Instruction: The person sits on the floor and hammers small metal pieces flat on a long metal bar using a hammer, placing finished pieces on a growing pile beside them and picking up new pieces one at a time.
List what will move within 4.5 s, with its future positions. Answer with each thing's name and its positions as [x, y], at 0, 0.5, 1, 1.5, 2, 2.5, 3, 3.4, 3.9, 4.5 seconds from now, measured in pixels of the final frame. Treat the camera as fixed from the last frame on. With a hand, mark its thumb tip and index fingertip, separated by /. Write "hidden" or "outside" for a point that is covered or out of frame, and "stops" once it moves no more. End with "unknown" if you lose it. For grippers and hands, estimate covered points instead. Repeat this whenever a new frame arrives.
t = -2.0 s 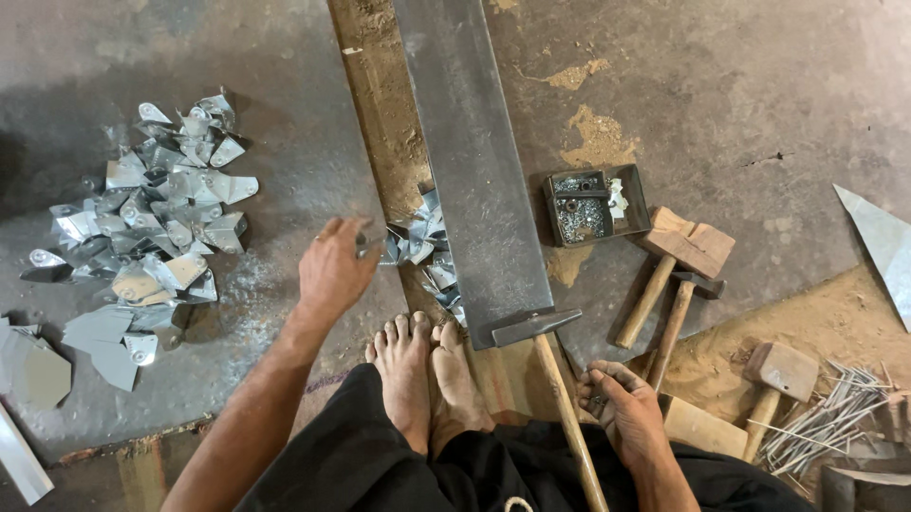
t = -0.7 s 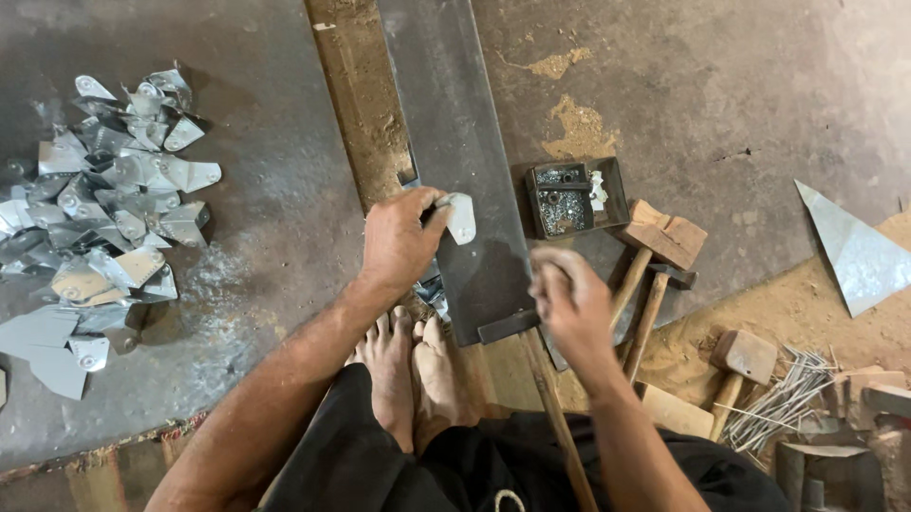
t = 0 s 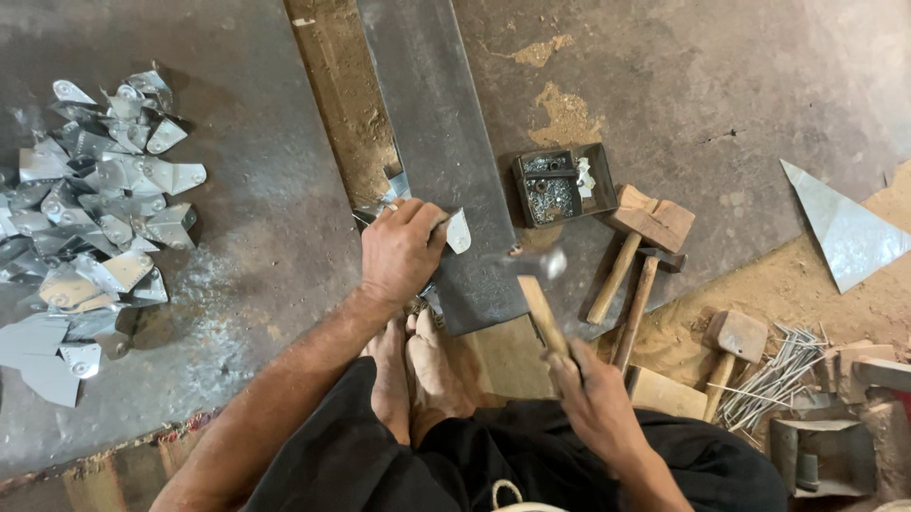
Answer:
steel hammer with light wooden handle: [541, 310] [513, 276] [528, 298] [518, 296] [541, 359] [541, 359] [541, 359] [542, 350] [543, 288] [514, 273]
small folded sheet-metal corner piece: [451, 229] [453, 229] [454, 230] [451, 227] [460, 238] [410, 197] [447, 210] [453, 224] stops
left hand: [449, 223]/[440, 220] [442, 230]/[441, 221] [441, 232]/[442, 222] [438, 226]/[447, 214] [449, 231]/[460, 191] [404, 204]/[390, 212] [440, 210]/[429, 201] [445, 222]/[435, 215] [442, 229]/[437, 225] [441, 231]/[439, 226]
right hand: [556, 360]/[552, 356] [537, 328]/[550, 317] [538, 339]/[535, 343] [542, 349]/[546, 346] [585, 334]/[579, 319] [467, 245]/[469, 237] [520, 238]/[516, 241] [549, 393]/[569, 385] [548, 325]/[556, 308] [529, 318]/[543, 305]

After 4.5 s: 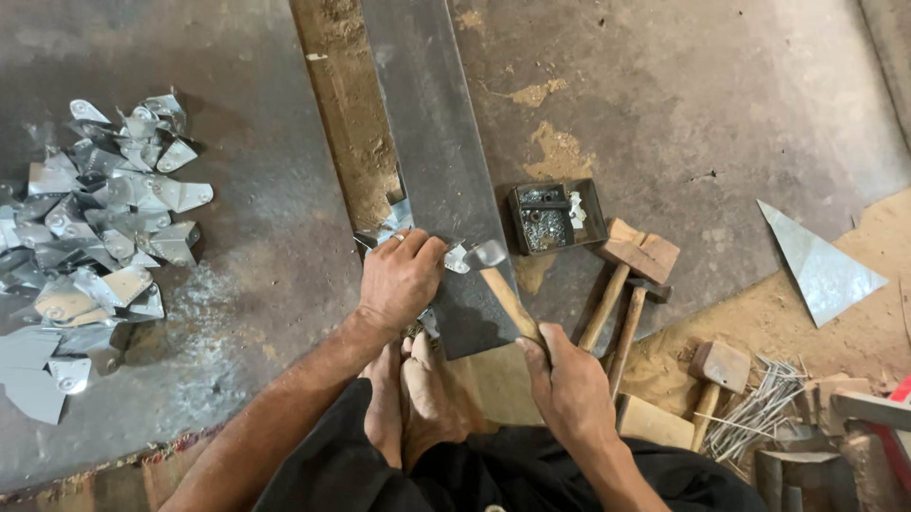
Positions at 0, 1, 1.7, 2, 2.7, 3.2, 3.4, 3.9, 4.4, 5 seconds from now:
steel hammer with light wooden handle: [508, 302] [507, 312] [522, 387] [522, 387] [522, 387] [522, 387] [522, 386] [520, 316] [503, 308] [666, 378]
small folded sheet-metal corner piece: [454, 257] [454, 256] [211, 252] stops
small folded sheet-metal corner piece: hidden hidden [396, 211] [375, 243] [428, 233] [440, 244] [441, 248] stops
left hand: [439, 258]/[438, 253] [438, 257]/[433, 256] [401, 215]/[387, 215] [372, 243]/[357, 232] [422, 221]/[422, 211] [429, 238]/[423, 230] [433, 244]/[424, 237] [431, 254]/[429, 246] stops
right hand: [523, 345]/[536, 333] [523, 339]/[517, 346] [571, 384]/[564, 371] [569, 374]/[564, 374] [479, 283]/[480, 280] [520, 308]/[522, 301] [517, 422]/[542, 385] [533, 361]/[538, 349] [516, 346]/[523, 327] [597, 378]/[588, 367]

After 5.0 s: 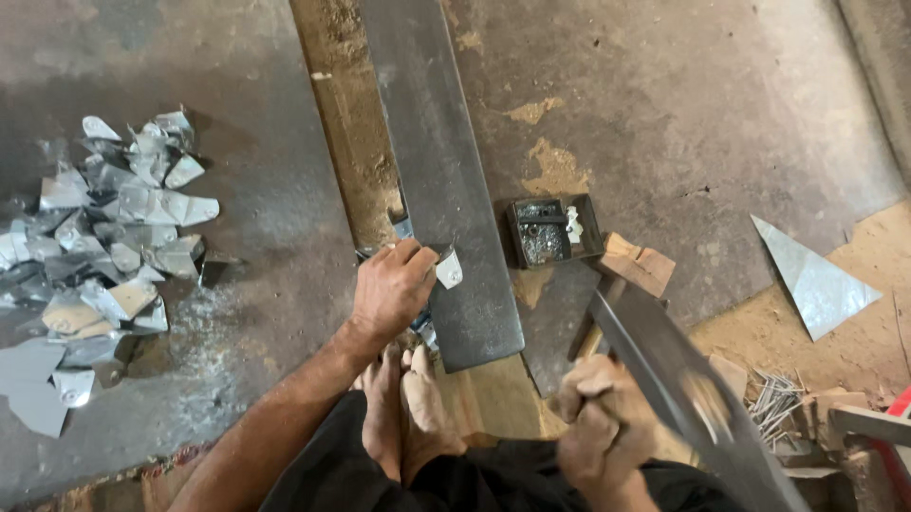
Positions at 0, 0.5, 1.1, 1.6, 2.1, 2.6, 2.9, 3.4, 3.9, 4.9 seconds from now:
steel hammer with light wooden handle: [662, 391] [524, 400] [527, 408] [527, 408] [525, 404] [535, 329] [503, 310] [512, 320] [496, 313] [517, 380]
small folded sheet-metal corner piece: [446, 267] [440, 253] [417, 245] [433, 237] [447, 268] [451, 274] [450, 272] [450, 273] [451, 272] [259, 242]
left hand: [430, 267]/[429, 261] [437, 253]/[438, 252] [408, 251]/[397, 245] [423, 242]/[413, 236] [436, 265]/[428, 259] [435, 268]/[432, 265] [436, 272]/[433, 266] [434, 269]/[431, 266] [435, 274]/[434, 268] [257, 239]/[244, 232]
right hand: [595, 391]/[586, 379] [555, 406]/[545, 407] [486, 305]/[487, 309] [452, 277]/[457, 271] [524, 441]/[549, 423] [536, 363]/[544, 350] [512, 344]/[525, 335] [514, 342]/[526, 324] [506, 345]/[520, 334] [533, 404]/[528, 422]

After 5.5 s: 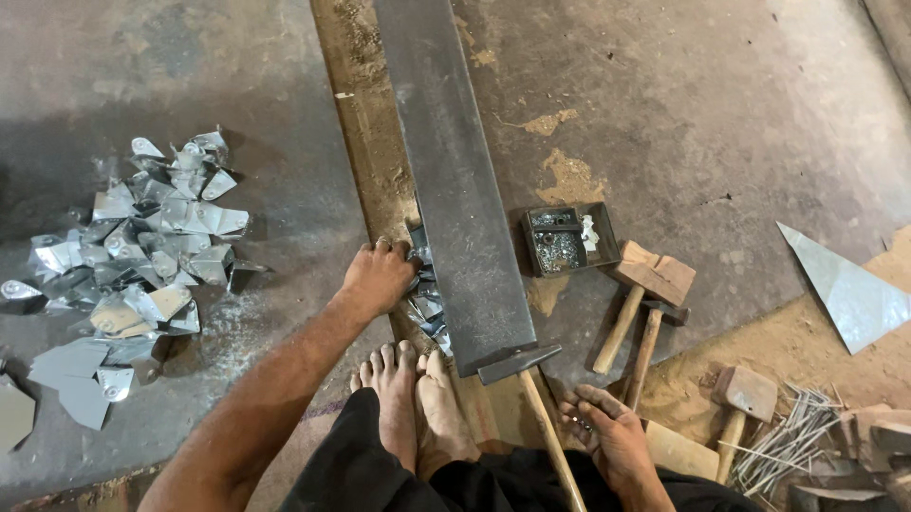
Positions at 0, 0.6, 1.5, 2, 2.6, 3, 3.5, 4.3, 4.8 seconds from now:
steel hammer with light wooden handle: [538, 408] [538, 408] [538, 408] [534, 371] [532, 327] [536, 321] [563, 310] [744, 283] [520, 370]
small folded sheet-metal corner piece: [416, 259] [419, 249] [456, 268] [459, 277] [460, 278] [460, 277] [459, 277] [360, 238] [440, 264]
left hand: [398, 282]/[407, 265] [415, 246]/[416, 221] [449, 264]/[440, 258] [453, 271]/[443, 268] [448, 275]/[447, 269] [447, 277]/[446, 269] [444, 276]/[444, 272] [369, 239]/[360, 224] [426, 257]/[441, 244]
right hand: [585, 404]/[579, 392] [568, 343]/[564, 337] [551, 396]/[555, 393] [552, 410]/[550, 414] [543, 366]/[552, 355] [546, 363]/[555, 351] [574, 367]/[578, 359] outside/[885, 343] [549, 439]/[550, 442]

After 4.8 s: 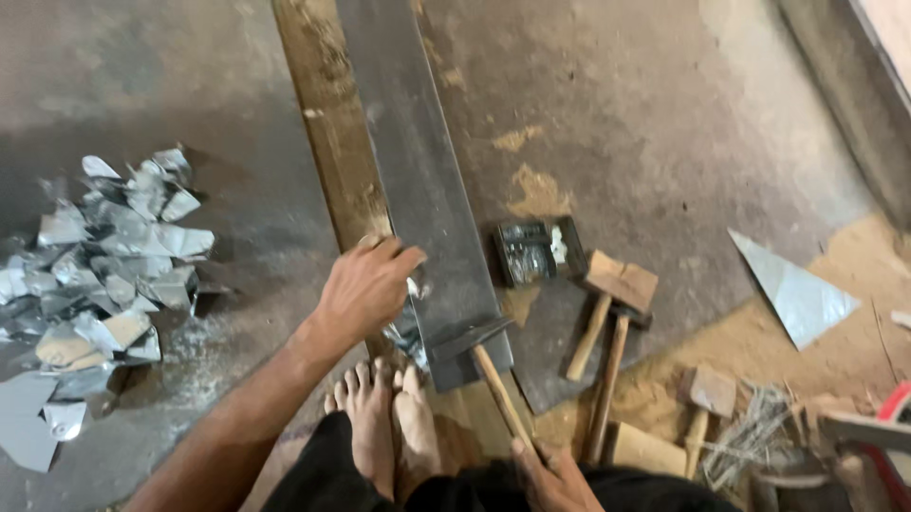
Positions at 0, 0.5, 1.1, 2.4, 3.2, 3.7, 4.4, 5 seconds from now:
steel hammer with light wooden handle: [495, 383] [506, 396] [506, 396] [504, 331] [505, 326] [531, 313] [517, 413] [517, 413]
small folded sheet-metal corner piece: [413, 282] [434, 283] [397, 242] [431, 279] [432, 279] [433, 279] [238, 255] [226, 257]
left hand: [398, 275]/[414, 262] [420, 279]/[415, 271] [389, 250]/[376, 261] [417, 276]/[411, 274] [416, 279]/[412, 278] [414, 281]/[408, 281] [257, 249]/[241, 222] [335, 240]/[343, 250]
right hand: [526, 451]/[527, 453] [554, 366]/[548, 357] [438, 284]/[445, 280] [519, 386]/[527, 373] [517, 370]/[531, 364] [544, 367]/[547, 375] [552, 427]/[545, 421] [543, 381]/[538, 380]

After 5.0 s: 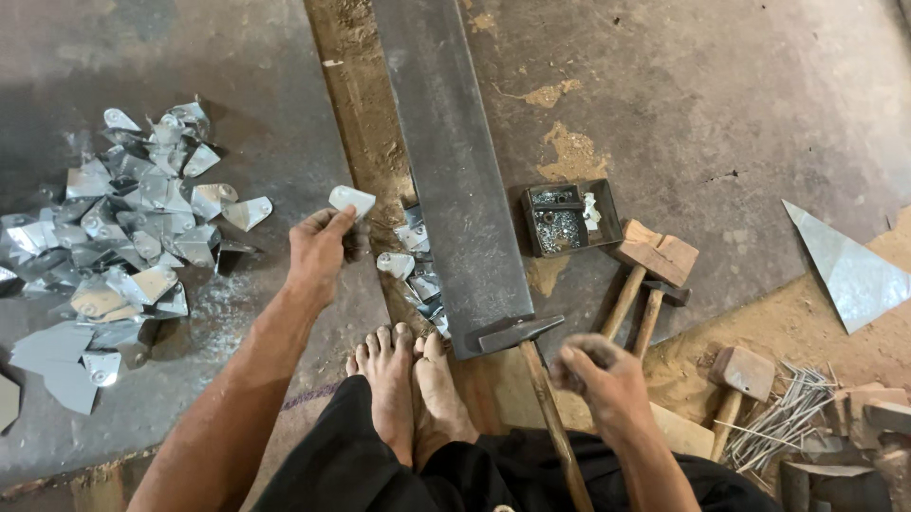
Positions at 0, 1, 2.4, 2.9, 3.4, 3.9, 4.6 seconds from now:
steel hammer with light wooden handle: [541, 384] [541, 384] [541, 384] [541, 384] [542, 361] [507, 281] [543, 283]
small folded sheet-metal corner piece: [350, 205] [450, 233] [413, 208] [450, 236] [454, 243] stops
left hand: [357, 199]/[365, 209] [444, 227]/[433, 219] [413, 201]/[403, 211] [441, 229]/[433, 222] [443, 238]/[435, 233] stops
right hand: [570, 352]/[564, 350] [552, 361]/[559, 364] [448, 249]/[462, 248] [536, 284]/[537, 294] [543, 396]/[542, 387] [524, 321]/[530, 308] [548, 327]/[552, 324]

